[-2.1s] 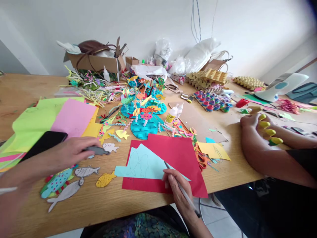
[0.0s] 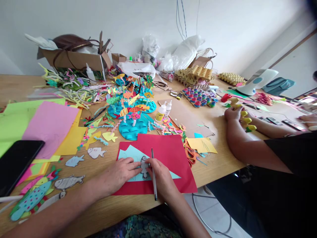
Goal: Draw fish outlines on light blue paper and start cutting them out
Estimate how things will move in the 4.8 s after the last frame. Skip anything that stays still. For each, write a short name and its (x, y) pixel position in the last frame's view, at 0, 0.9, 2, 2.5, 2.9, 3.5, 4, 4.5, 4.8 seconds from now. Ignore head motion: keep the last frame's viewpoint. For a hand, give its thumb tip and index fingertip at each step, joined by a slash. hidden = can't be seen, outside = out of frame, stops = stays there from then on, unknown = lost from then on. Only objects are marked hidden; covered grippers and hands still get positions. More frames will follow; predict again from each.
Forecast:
grey pen with black cap: (154, 175) (155, 178) (155, 177) (155, 178) (170, 182) (159, 174) (157, 172) (157, 174) (158, 175)
left hand: (134, 172)/(144, 170) (133, 172)/(143, 170) (134, 175)/(142, 174) (137, 170)/(142, 172) (142, 166)/(144, 173) (142, 158)/(143, 166) (142, 159)/(142, 166) stops
right hand: (149, 169)/(143, 165) (148, 176)/(145, 168) (148, 177)/(144, 168) (147, 177)/(144, 168) (155, 172)/(148, 174) (147, 170)/(145, 171) (146, 169)/(144, 170) (147, 170)/(144, 172) (147, 172)/(145, 173)

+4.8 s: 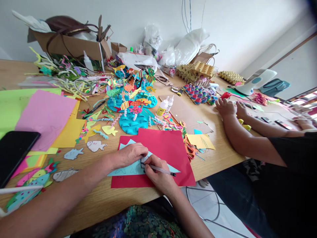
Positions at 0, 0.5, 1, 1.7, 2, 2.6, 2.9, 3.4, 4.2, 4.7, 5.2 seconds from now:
grey pen with black cap: (158, 169) (159, 171) (161, 175) (163, 176) (166, 178) (164, 178) (164, 179) (165, 184) (169, 183) (169, 180) (167, 178)
left hand: (144, 155)/(142, 161) (145, 158)/(142, 164) (146, 162)/(143, 166) (146, 165)/(144, 165) (145, 165)/(143, 166) (145, 164)/(144, 166) (145, 164)/(144, 166) (145, 170)/(144, 167) stops
right hand: (148, 166)/(146, 167) (148, 166)/(146, 168) (149, 170)/(146, 171) (152, 172)/(149, 174) (151, 173)/(149, 175) (152, 172)/(149, 174) (152, 173)/(149, 175) (152, 176)/(149, 179) (156, 177)/(154, 180) (157, 175)/(156, 178) (155, 172)/(153, 174)

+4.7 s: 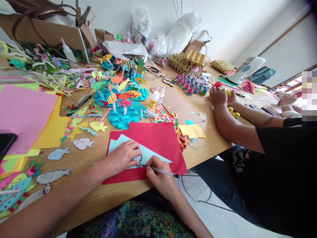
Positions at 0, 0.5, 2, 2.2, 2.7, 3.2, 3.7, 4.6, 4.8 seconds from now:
grey pen with black cap: (161, 171) (159, 169) (160, 166) (160, 165) (160, 165) (159, 163) (159, 162) stops
left hand: (137, 164)/(137, 160) (137, 163)/(137, 160) (138, 162)/(138, 160) (138, 163)/(138, 160) (137, 163)/(137, 160) (138, 162)/(138, 160) (139, 160)/(140, 161) (135, 158)/(141, 159) (134, 158)/(141, 158)
right hand: (149, 168)/(148, 170) (148, 165)/(146, 167) (148, 160)/(146, 163) (149, 160)/(147, 163) (150, 160)/(148, 162) (149, 158)/(147, 161) (149, 157)/(148, 160) (148, 155)/(147, 157) (148, 155)/(146, 157)

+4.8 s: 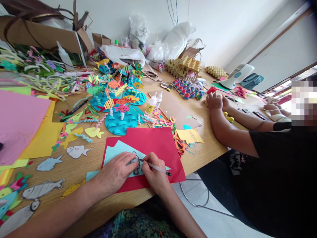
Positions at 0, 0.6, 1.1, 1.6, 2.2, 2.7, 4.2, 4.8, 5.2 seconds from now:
grey pen with black cap: (156, 167) (155, 164) (154, 162) (152, 158) (151, 155) (151, 156) (149, 156) stops
left hand: (131, 165)/(138, 165) (129, 166)/(138, 165) (128, 166)/(139, 166) (126, 167)/(140, 165) (127, 168)/(141, 164) (128, 168)/(141, 165) (132, 173)/(138, 166) (130, 170)/(139, 164) (129, 171)/(140, 164)
right hand: (145, 162)/(144, 164) (144, 159)/(143, 161) (143, 158)/(142, 160) (142, 154)/(140, 157) (140, 152)/(139, 154) (141, 152)/(140, 155) (139, 153)/(138, 155) (139, 155)/(137, 157) (138, 157)/(136, 158)

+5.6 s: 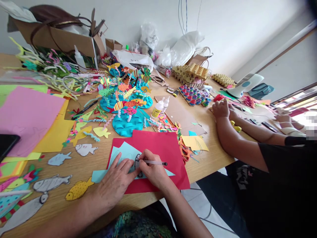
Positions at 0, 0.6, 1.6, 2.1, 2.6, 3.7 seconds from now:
grey pen with black cap: (152, 162) (152, 163) (153, 163) (152, 164) (152, 164) (164, 181)
right hand: (143, 162)/(140, 162) (143, 163)/(140, 163) (143, 164)/(141, 164) (142, 164)/(140, 164) (143, 166)/(140, 167) (155, 168)/(151, 164)

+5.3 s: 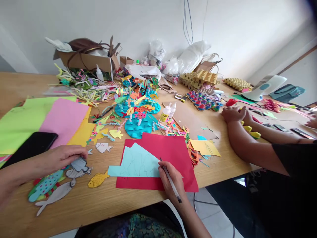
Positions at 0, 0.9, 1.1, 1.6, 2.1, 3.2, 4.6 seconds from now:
grey pen with black cap: (171, 180) (172, 184) (172, 183) (174, 184) (176, 184) (177, 180) (170, 181)
yellow dotted fish template: (98, 180) (98, 180) (98, 180) (101, 178) (99, 172) (163, 168) (162, 170)
right hand: (162, 168)/(159, 166) (160, 168)/(157, 167) (161, 168)/(158, 167) (162, 169)/(159, 168) (164, 168)/(161, 166) (172, 172)/(168, 164) (167, 174)/(164, 171)

